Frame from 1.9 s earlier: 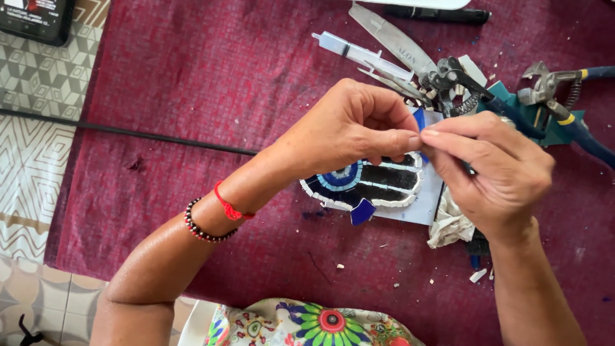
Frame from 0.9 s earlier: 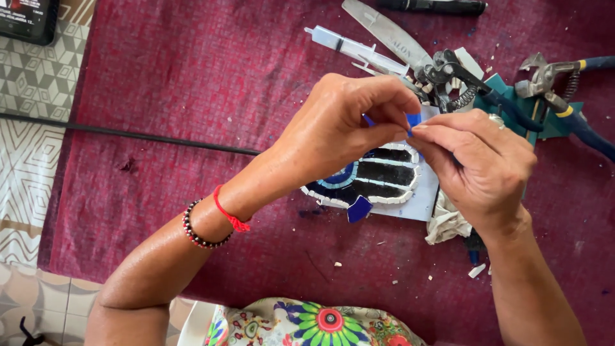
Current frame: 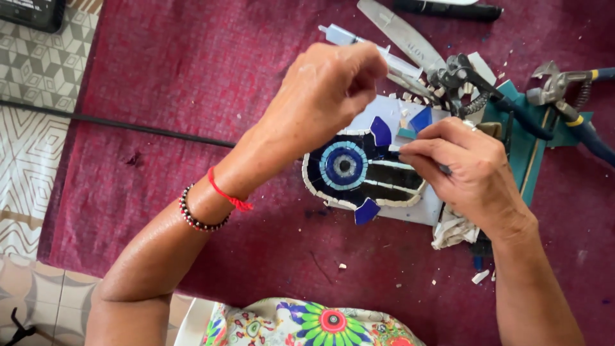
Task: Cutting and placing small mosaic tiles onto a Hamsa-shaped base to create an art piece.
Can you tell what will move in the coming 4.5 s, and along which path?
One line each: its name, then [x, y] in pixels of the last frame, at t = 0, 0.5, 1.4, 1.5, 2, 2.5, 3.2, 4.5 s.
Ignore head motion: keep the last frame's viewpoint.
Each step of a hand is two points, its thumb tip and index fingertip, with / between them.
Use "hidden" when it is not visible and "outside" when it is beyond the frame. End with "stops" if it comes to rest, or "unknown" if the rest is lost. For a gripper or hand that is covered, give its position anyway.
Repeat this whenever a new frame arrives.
small dark blue glass tile: [399, 152] [427, 140] [433, 152] [433, 152] [420, 142] hidden hidden hidden
left hand: [361, 90]/[374, 87] [424, 143]/[432, 141] [389, 121]/[376, 128] [394, 135]/[386, 137] [422, 156]/[442, 131] [423, 140]/[431, 137] [527, 146]/[533, 146] [491, 111]/[506, 110]
right hand: [402, 155]/[404, 147] [424, 139]/[437, 136] [434, 167]/[439, 147] [433, 165]/[440, 151] [434, 146]/[429, 143] [527, 144]/[523, 140] [501, 146]/[512, 145] [459, 148]/[483, 137]

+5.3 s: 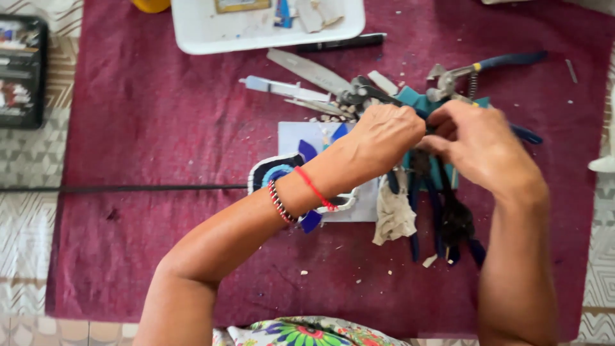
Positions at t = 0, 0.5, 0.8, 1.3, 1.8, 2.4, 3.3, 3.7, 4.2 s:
small dark blue glass tile: hidden hidden [329, 127] [335, 143] [337, 137] [341, 138] [321, 159] [319, 169] [309, 185]
left hand: [396, 140]/[403, 143] [360, 140]/[341, 141] [329, 141]/[332, 146] [330, 150]/[337, 137] [327, 142]/[333, 146] [292, 133]/[300, 118] [300, 140]/[305, 120] [308, 171]/[318, 149] [281, 174]/[296, 148]
right hand: [416, 143]/[425, 129] [357, 138]/[360, 109] [336, 156]/[336, 131] [340, 145]/[349, 142] [342, 152]/[339, 129] [345, 144]/[345, 130] [326, 163]/[321, 151] [323, 174]/[319, 160] [314, 193]/[313, 180]

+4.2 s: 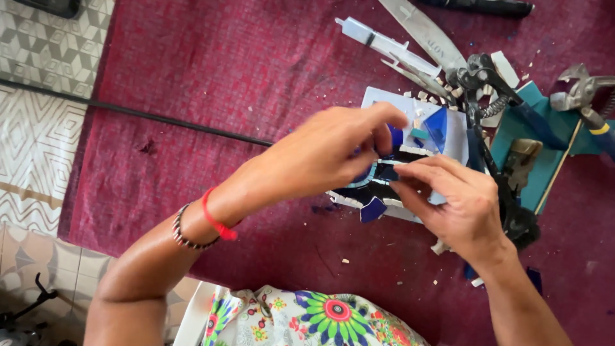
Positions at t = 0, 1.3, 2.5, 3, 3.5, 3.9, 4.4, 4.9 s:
small dark blue glass tile: [390, 172] [380, 191] hidden [381, 191] [383, 194] [383, 195] [391, 176] [385, 176]
left hand: [368, 152]/[403, 128] [327, 120]/[343, 108] [376, 193]/[377, 182] [362, 198]/[358, 194] [366, 200]/[364, 197] [364, 202]/[367, 195] [360, 176]/[353, 174] [358, 170]/[357, 170]
right hand: [393, 183]/[398, 168] [385, 193]/[390, 190] [387, 197]/[396, 192] [386, 201]/[396, 185] [384, 203]/[394, 193] [382, 206]/[393, 188] [395, 182]/[400, 167] [391, 183]/[392, 166]

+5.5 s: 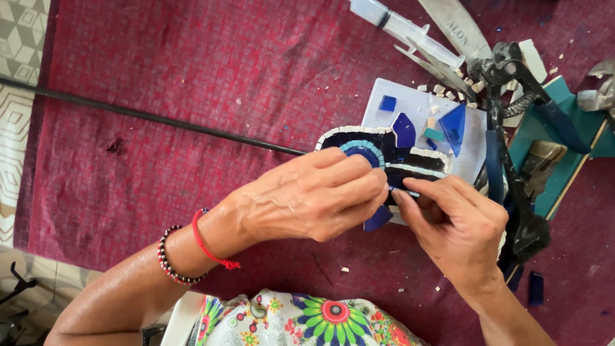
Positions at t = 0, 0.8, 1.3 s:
left hand: [383, 196]/[375, 193] [340, 143]/[361, 138] [339, 148]/[379, 135]
right hand: [398, 189]/[405, 183] [425, 196]/[400, 187] [418, 200]/[400, 185]

